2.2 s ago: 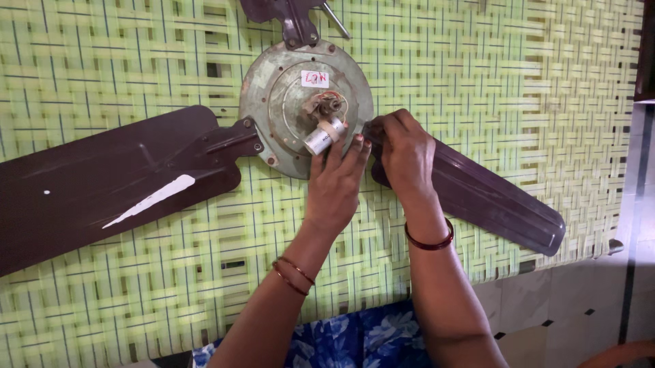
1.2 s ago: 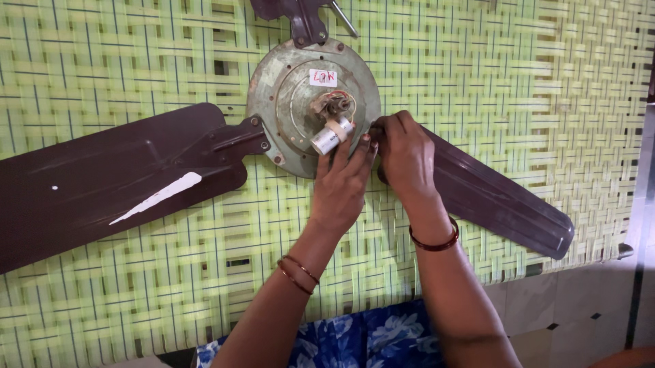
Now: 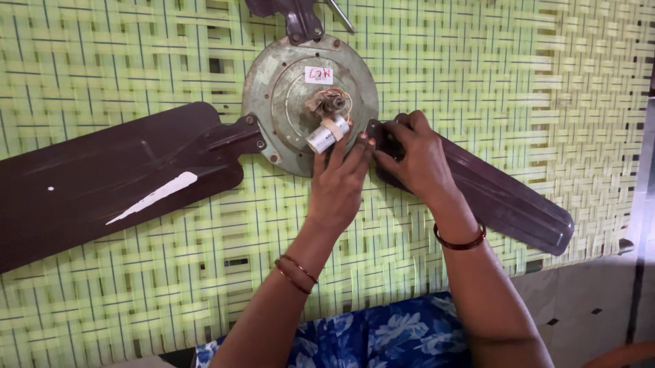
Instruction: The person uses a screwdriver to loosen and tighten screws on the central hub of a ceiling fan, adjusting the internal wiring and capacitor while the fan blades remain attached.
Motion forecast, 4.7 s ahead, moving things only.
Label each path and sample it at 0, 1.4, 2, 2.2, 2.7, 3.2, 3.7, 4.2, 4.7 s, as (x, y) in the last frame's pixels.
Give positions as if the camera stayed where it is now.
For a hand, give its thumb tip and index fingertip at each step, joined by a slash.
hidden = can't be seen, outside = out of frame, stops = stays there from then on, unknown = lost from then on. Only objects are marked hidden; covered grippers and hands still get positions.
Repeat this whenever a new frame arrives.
right hand: (379, 155)/(386, 125) (379, 152)/(386, 124) (407, 122)/(403, 112) (409, 120)/(411, 107) (386, 127)/(390, 119) (383, 128)/(385, 118) (380, 126)/(378, 117) (379, 127)/(375, 118) (377, 129)/(382, 122)

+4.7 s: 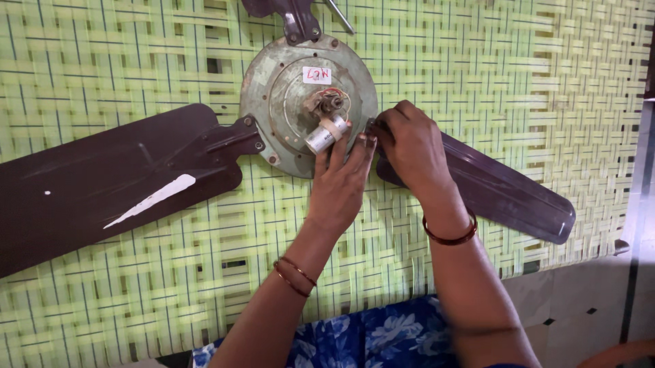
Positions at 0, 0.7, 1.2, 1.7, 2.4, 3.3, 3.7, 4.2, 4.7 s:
right hand: (375, 129)/(380, 122) (375, 125)/(383, 124) (371, 128)/(382, 123) (372, 129)/(376, 118) (417, 121)/(420, 120) (410, 132)/(414, 122) (407, 132)/(409, 123) (414, 130)/(413, 121) (405, 125)/(418, 128)

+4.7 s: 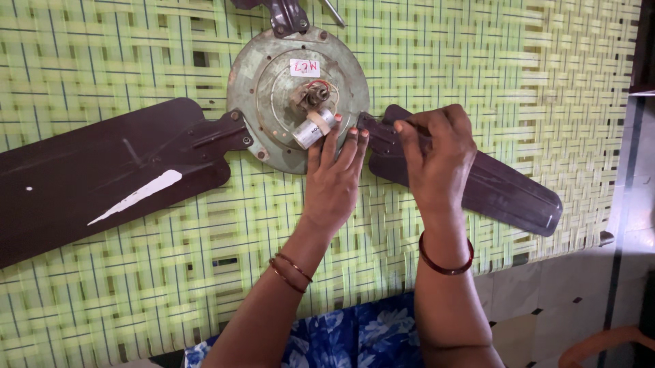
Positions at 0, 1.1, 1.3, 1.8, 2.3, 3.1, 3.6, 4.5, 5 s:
right hand: (399, 121)/(412, 123) (402, 114)/(418, 138) (410, 114)/(415, 122) (403, 125)/(410, 117) (406, 123)/(412, 122) (407, 128)/(411, 118) (404, 120)/(414, 128) (402, 121)/(405, 122) (410, 127)/(414, 117)

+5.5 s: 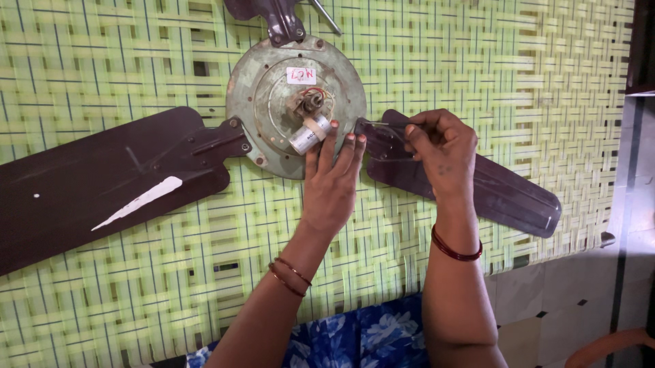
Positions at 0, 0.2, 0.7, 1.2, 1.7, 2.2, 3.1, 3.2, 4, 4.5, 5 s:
small thin screwdriver: (401, 125) (403, 124) (402, 124) (401, 123) (401, 124) (403, 125) (388, 127) (387, 127) (393, 128) stops
right hand: (410, 127)/(411, 121) (414, 127)/(413, 121) (411, 127)/(410, 120) (411, 125)/(410, 119) (411, 125)/(410, 120) (414, 125)/(411, 119) (394, 131)/(396, 123) (392, 129)/(398, 125) (401, 117)/(416, 144) (403, 135)/(401, 124) (401, 134)/(403, 124)

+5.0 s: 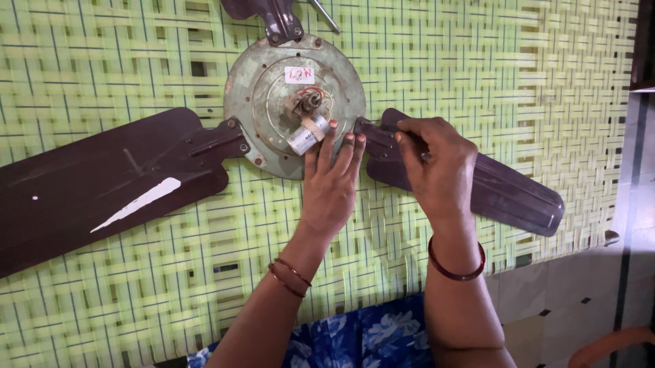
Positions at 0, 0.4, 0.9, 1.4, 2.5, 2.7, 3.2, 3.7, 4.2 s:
right hand: (400, 133)/(402, 123) (397, 130)/(400, 122) (391, 122)/(407, 133) (395, 117)/(413, 140) (401, 128)/(409, 121) (402, 127)/(409, 123) (401, 131)/(410, 124) (405, 124)/(405, 117) (396, 120)/(406, 124)

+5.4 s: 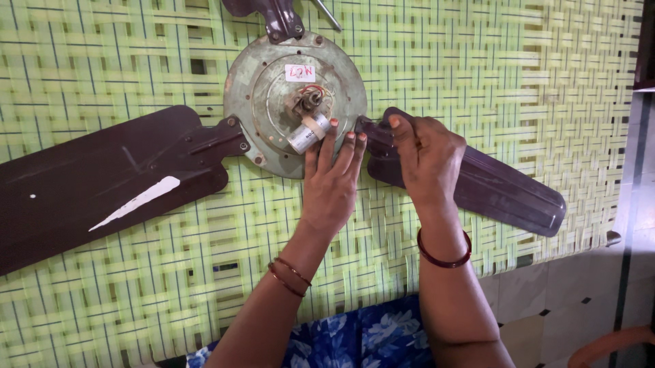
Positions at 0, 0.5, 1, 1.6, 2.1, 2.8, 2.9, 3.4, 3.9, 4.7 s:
right hand: (393, 115)/(398, 132) (408, 125)/(401, 117) (400, 124)/(407, 120) (394, 117)/(413, 133) (392, 117)/(412, 142) (398, 130)/(403, 129) (396, 133)/(401, 135) (402, 127)/(406, 125) (401, 128)/(406, 122) (400, 126)/(407, 128)

